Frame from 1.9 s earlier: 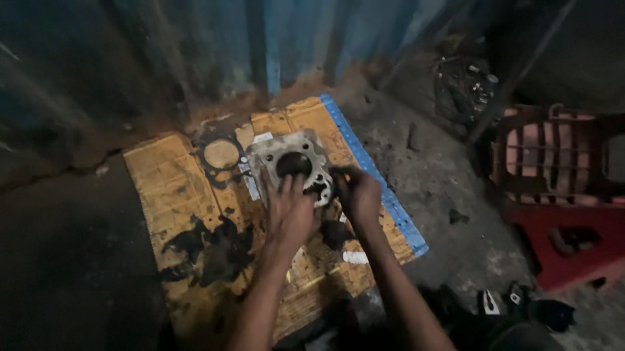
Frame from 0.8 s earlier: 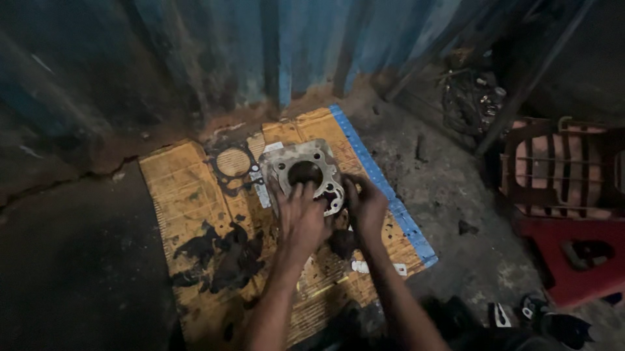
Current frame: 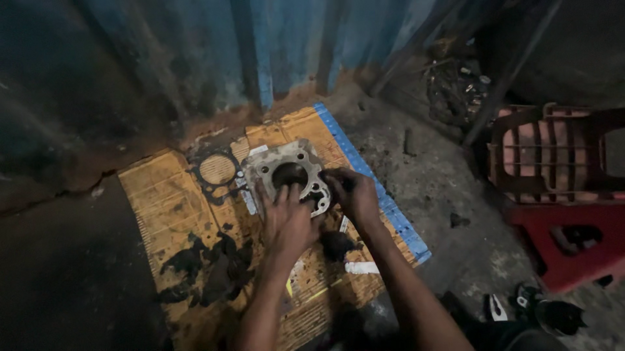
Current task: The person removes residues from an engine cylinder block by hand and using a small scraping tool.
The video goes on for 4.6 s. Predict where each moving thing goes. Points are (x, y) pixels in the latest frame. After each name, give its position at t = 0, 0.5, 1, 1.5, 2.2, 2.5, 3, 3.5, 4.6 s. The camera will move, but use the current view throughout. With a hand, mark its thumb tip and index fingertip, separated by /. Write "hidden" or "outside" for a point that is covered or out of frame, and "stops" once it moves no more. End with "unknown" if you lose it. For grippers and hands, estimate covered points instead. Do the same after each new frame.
dark flat scraping tool: (333, 184) (338, 204) (338, 206) (339, 204) (341, 192) (339, 199) (335, 187) stops
left hand: (321, 220)/(308, 208) (311, 207)/(311, 205) (308, 210)/(306, 213) (308, 212)/(305, 215) (300, 213)/(306, 202) (308, 203)/(288, 182) (314, 174)/(277, 144) (317, 174)/(276, 145) (314, 173)/(281, 145)
right hand: (327, 184)/(324, 179) (339, 196)/(342, 189) (331, 199)/(334, 199) (332, 203)/(338, 195) (332, 186)/(341, 186) (331, 192)/(335, 190) (329, 183)/(332, 177) (331, 182)/(340, 180) (327, 181)/(330, 177)

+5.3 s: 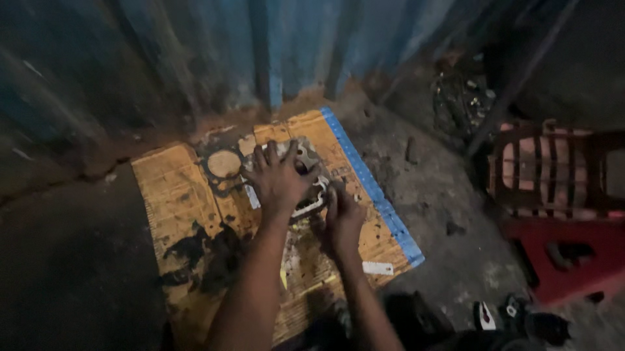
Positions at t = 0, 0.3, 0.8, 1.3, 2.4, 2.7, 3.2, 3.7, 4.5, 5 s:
dark flat scraping tool: (337, 194) (334, 201) (345, 179) (339, 185) (338, 176) (345, 191) (342, 189) (337, 173) (340, 191) (337, 189)
right hand: (334, 192)/(334, 186) (333, 204)/(337, 197) (333, 181)/(348, 173) (336, 179)/(345, 173) (331, 168)/(338, 166) (339, 183)/(342, 179) (339, 183)/(343, 184) (333, 171)/(338, 167) (334, 183)/(340, 179) (331, 182)/(338, 178)

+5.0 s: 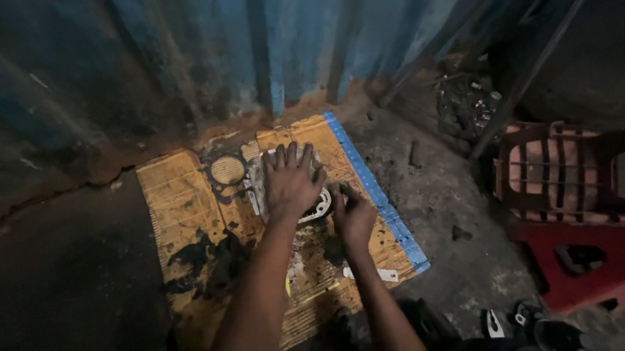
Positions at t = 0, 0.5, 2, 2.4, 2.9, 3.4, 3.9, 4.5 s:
dark flat scraping tool: (341, 196) (342, 184) (343, 194) (347, 190) (344, 201) (347, 199) (348, 188) (347, 182)
left hand: (324, 170)/(308, 143) (321, 168)/(307, 144) (316, 164)/(306, 141) (309, 159)/(291, 141) (307, 161)/(288, 143) stops
right hand: (335, 188)/(342, 185) (335, 179)/(340, 180) (337, 185)/(340, 186) (342, 179)/(345, 178) (339, 192)/(345, 190) (343, 186)/(348, 186) (342, 180)/(347, 180) (342, 173)/(343, 171)

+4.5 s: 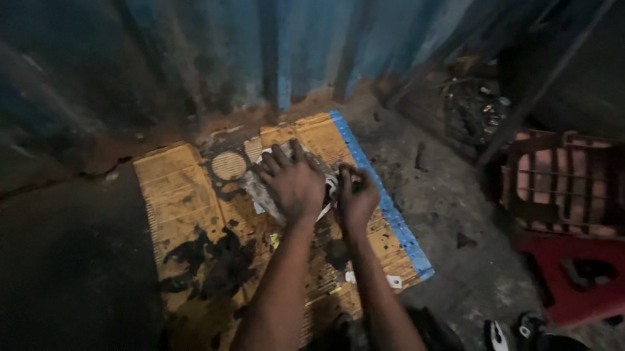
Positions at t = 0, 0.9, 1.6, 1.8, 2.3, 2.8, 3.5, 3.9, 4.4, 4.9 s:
dark flat scraping tool: (350, 179) (346, 198) (344, 194) (345, 190) (345, 177) (347, 182) (340, 180) (343, 186) (342, 196) (346, 196)
left hand: (309, 159)/(289, 140) (314, 160)/(303, 138) (312, 163)/(298, 141) (311, 159)/(300, 137) (313, 163)/(301, 139) (316, 162)/(303, 138) stops
right hand: (345, 170)/(345, 168) (345, 188)/(348, 187) (342, 185)/(344, 183) (340, 184)/(345, 188) (339, 171)/(347, 174) (342, 176)/(346, 174) (338, 179)/(340, 176) (339, 183)/(343, 181) (339, 191)/(344, 189) (342, 189)/(347, 188)

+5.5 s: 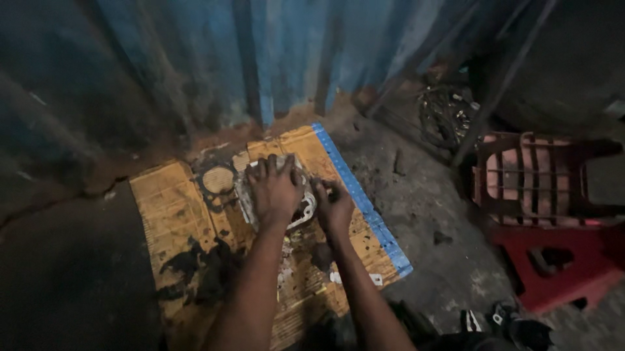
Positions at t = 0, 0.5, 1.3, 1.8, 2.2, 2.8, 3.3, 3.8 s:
right hand: (319, 184)/(323, 184) (320, 190)/(325, 187) (327, 191)/(333, 194) (328, 182)/(332, 186) (325, 180)/(329, 182) (323, 183)/(327, 189) (324, 188)/(331, 189) (325, 196)/(329, 197)

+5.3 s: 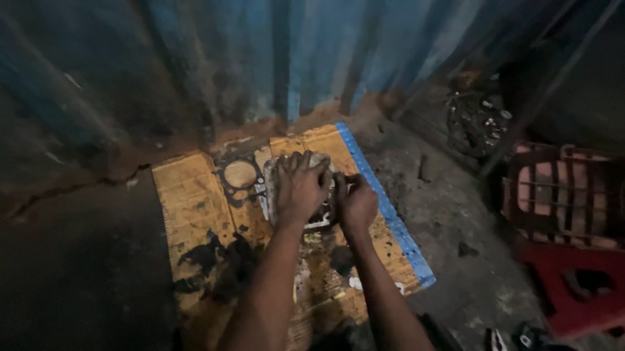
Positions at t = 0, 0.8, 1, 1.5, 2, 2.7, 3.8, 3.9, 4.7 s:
dark flat scraping tool: (344, 186) (339, 196) (342, 202) (352, 218) (351, 213) (323, 262) stops
flat silver metal blade: (358, 284) (358, 284) (358, 284) (358, 284) (358, 284) (358, 284) (369, 215) (347, 204) (356, 176)
left hand: (329, 173)/(327, 157) (331, 175)/(329, 160) (332, 173)/(330, 160) (333, 175)/(330, 159) (332, 171)/(328, 158) (325, 168)/(315, 150) stops
right hand: (336, 177)/(345, 183) (334, 192)/(344, 194) (332, 200)/(347, 205) (344, 210)/(356, 222) (345, 208)/(355, 220) (348, 264)/(353, 262) (391, 222)/(385, 220) (370, 221)/(370, 213) (358, 197)/(366, 200)

